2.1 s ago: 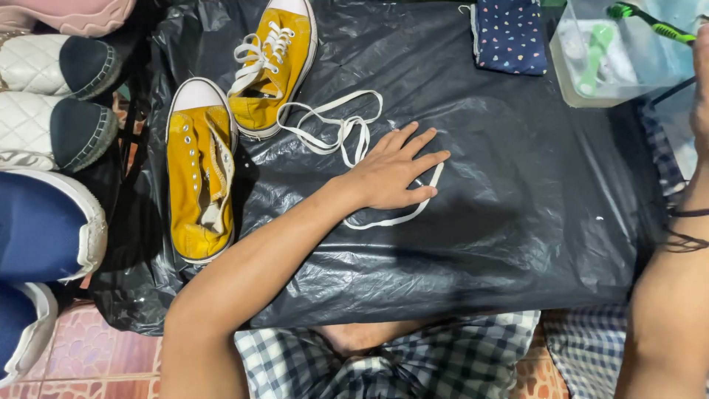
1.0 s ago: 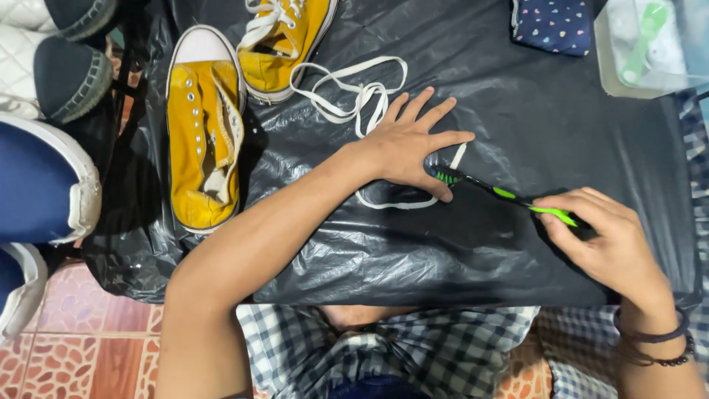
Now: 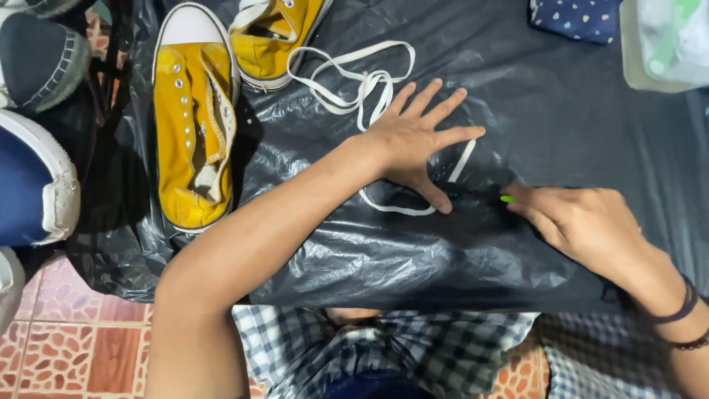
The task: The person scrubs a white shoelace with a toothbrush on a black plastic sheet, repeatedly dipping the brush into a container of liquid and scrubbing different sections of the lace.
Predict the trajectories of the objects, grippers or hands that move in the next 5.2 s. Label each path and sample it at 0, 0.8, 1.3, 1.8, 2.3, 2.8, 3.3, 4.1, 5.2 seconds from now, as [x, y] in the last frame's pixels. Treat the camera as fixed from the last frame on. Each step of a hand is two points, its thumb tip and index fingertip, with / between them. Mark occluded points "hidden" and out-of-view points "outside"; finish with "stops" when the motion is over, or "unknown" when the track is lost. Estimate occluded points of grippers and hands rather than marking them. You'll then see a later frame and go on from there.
black and green toothbrush: [508, 199] [531, 176] [516, 186] [503, 209] [516, 204] [535, 181] [541, 179] [542, 203] [531, 175]
left hand: [447, 218]/[483, 131] [443, 217]/[484, 131] [444, 214]/[484, 126] [445, 215]/[486, 125] [443, 219]/[485, 129] [443, 216]/[486, 129] [444, 215]/[486, 125] [458, 185]/[486, 151] [448, 210]/[484, 146]
right hand: [530, 201]/[518, 193] [539, 208]/[527, 180] [529, 217]/[518, 191] [540, 228]/[518, 192] [527, 220]/[530, 189] [535, 218]/[529, 182] [542, 215]/[559, 200] [558, 213]/[551, 196] [550, 201]/[529, 178]

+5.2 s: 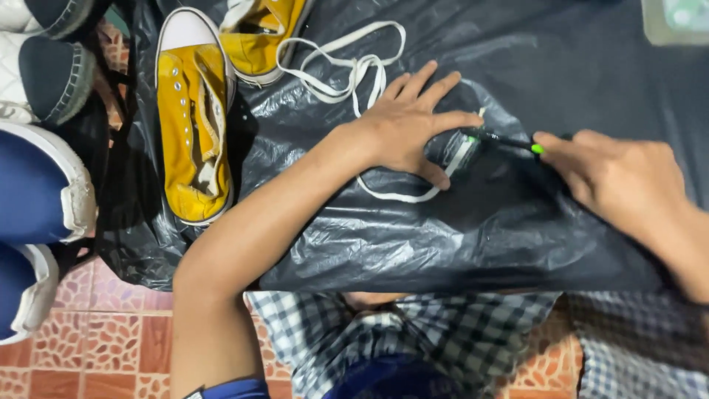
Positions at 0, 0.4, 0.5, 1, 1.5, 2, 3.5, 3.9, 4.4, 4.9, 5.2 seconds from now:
black and green toothbrush: [536, 149] [543, 150] [536, 148] [535, 151] [556, 141] [564, 131] [528, 175] [507, 196] [509, 165] [558, 171] [543, 140]
left hand: [445, 190]/[481, 122] [448, 192]/[482, 116] [449, 192]/[483, 113] [449, 194]/[480, 94] [447, 193]/[477, 91] [450, 194]/[478, 91] [441, 202]/[490, 134] [434, 202]/[483, 114] [455, 150]/[482, 109] [450, 148]/[484, 109] [464, 156]/[476, 91]
right hand: [558, 174]/[534, 152] [554, 167]/[540, 142] [557, 171]/[540, 148] [561, 166]/[547, 135] [562, 165]/[564, 150] [567, 159]/[563, 132] [552, 210]/[528, 176] [533, 223]/[515, 178] [518, 181]/[505, 156] [576, 182]/[545, 160] [555, 155]/[543, 134]

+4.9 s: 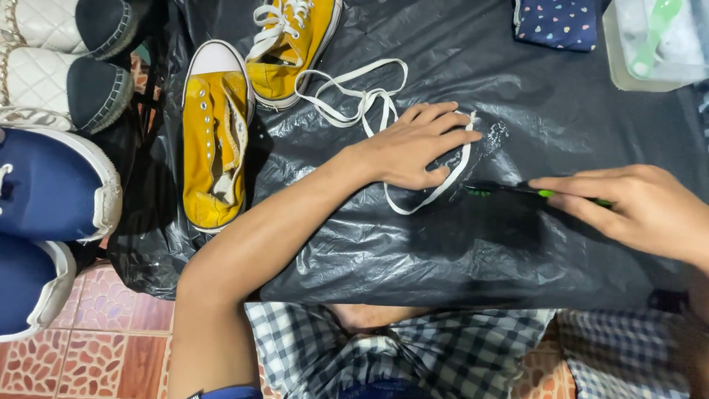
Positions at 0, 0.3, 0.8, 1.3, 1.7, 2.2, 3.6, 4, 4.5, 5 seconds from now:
black and green toothbrush: [543, 193] [529, 166] [518, 147] [504, 146] [498, 166] [500, 164] [497, 176] [501, 151] [501, 129] [502, 134]
loose white shoelace: [382, 120] [380, 119] [371, 122] [376, 117] [373, 118] [375, 118] [372, 117] [371, 111] stops
left hand: [447, 171]/[477, 137] [459, 178]/[470, 122] [442, 198]/[457, 111] [444, 203]/[461, 123] [445, 205]/[455, 107] [441, 210]/[455, 108] [438, 212]/[453, 107] [446, 200]/[459, 101] [448, 159]/[454, 109] [451, 171]/[458, 104]
right hand: [559, 202]/[532, 183] [540, 179]/[529, 161] [526, 161]/[508, 148] [514, 156]/[495, 142] [513, 176]/[494, 166] [512, 172]/[494, 160] [514, 174]/[497, 169] [508, 165]/[492, 152] [505, 141]/[496, 129] [508, 146]/[498, 133]

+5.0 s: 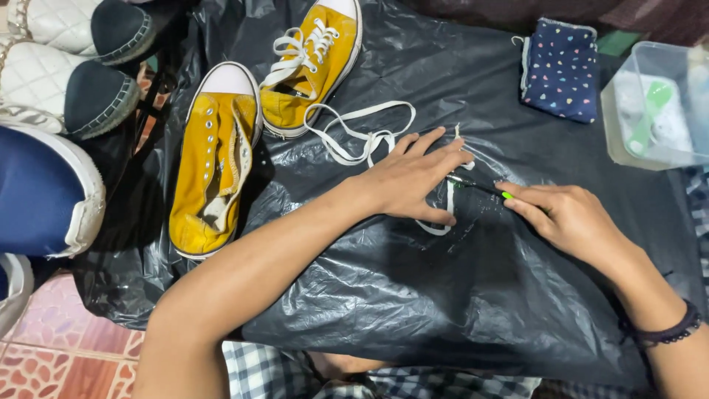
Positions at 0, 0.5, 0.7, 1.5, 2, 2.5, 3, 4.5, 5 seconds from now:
black and green toothbrush: [506, 195] [505, 197] [505, 196] [505, 200] [507, 196] [505, 219] [509, 225] [507, 185] [515, 183]
left hand: [454, 225]/[467, 160] [451, 224]/[465, 162] [450, 226]/[447, 174] [454, 231]/[452, 173] [460, 237]/[465, 161] [455, 248]/[466, 159] [453, 250]/[467, 159] [461, 224]/[473, 168] [452, 237]/[469, 172]
right hand: [511, 208]/[501, 193] [509, 210]/[499, 194] [510, 210]/[500, 195] [510, 213]/[500, 199] [512, 209]/[502, 194] [514, 226]/[500, 213] [517, 225]/[502, 218] [511, 197]/[504, 180] [518, 191]/[510, 175]

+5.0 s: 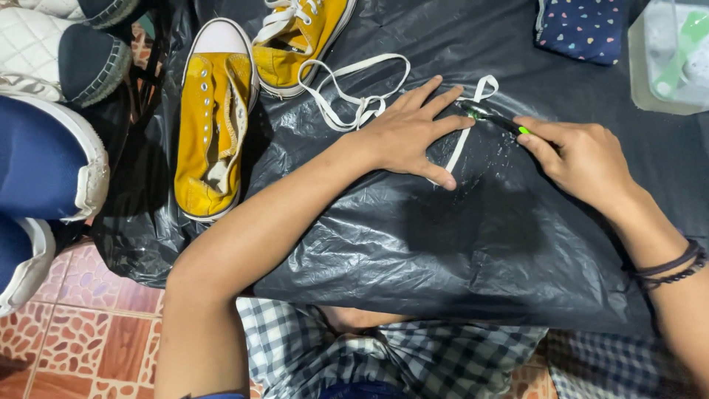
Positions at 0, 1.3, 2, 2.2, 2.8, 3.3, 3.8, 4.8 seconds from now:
black and green toothbrush: [523, 130] [507, 175] [517, 165] [532, 138] [538, 90] [523, 79] [525, 94] [484, 103]
left hand: [454, 190]/[473, 121] [451, 196]/[472, 114] [449, 198]/[471, 114] [451, 199]/[472, 116] [470, 157]/[451, 124] [480, 138]/[465, 98] [474, 111]/[481, 118] [455, 157]/[419, 175]
right hand: [525, 138]/[518, 122] [518, 181]/[504, 174] [525, 179]/[512, 171] [535, 154]/[526, 140] [526, 104]/[526, 90] [509, 105]/[506, 104] [514, 123]/[500, 110] [482, 117]/[484, 100]

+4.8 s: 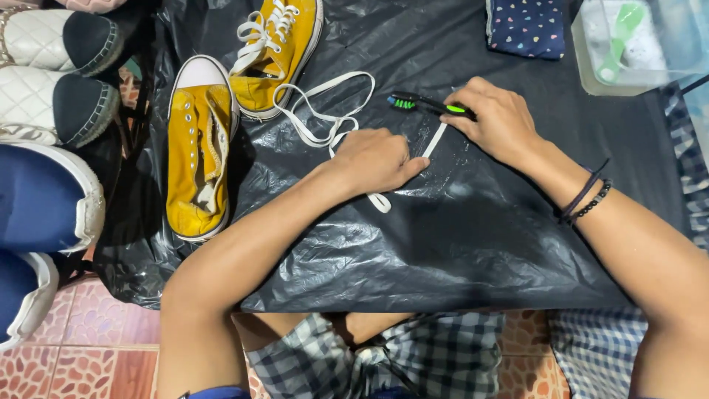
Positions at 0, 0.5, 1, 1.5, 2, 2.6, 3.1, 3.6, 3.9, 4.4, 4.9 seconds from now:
black and green toothbrush: [448, 107] [476, 70] [503, 76] [494, 118] [486, 137] [475, 132] [475, 141] [473, 145] [473, 138] stops
left hand: [424, 159]/[395, 179] [425, 134]/[437, 121] [428, 149]/[450, 116] [432, 159]/[439, 118] [426, 184]/[437, 104] [423, 188]/[433, 102] [421, 189]/[430, 100] [421, 190]/[427, 100] [420, 191]/[427, 102] [419, 192]/[426, 104] [429, 164]/[433, 114]
right hand: [448, 120]/[447, 106] [483, 66]/[476, 98] [509, 78]/[511, 103] [494, 118]/[506, 140] [492, 137]/[491, 143] [483, 141]/[475, 132] [480, 146]/[475, 134] [480, 147]/[474, 141] [481, 138]/[476, 131] [479, 140]/[472, 130] [481, 145]/[469, 139]

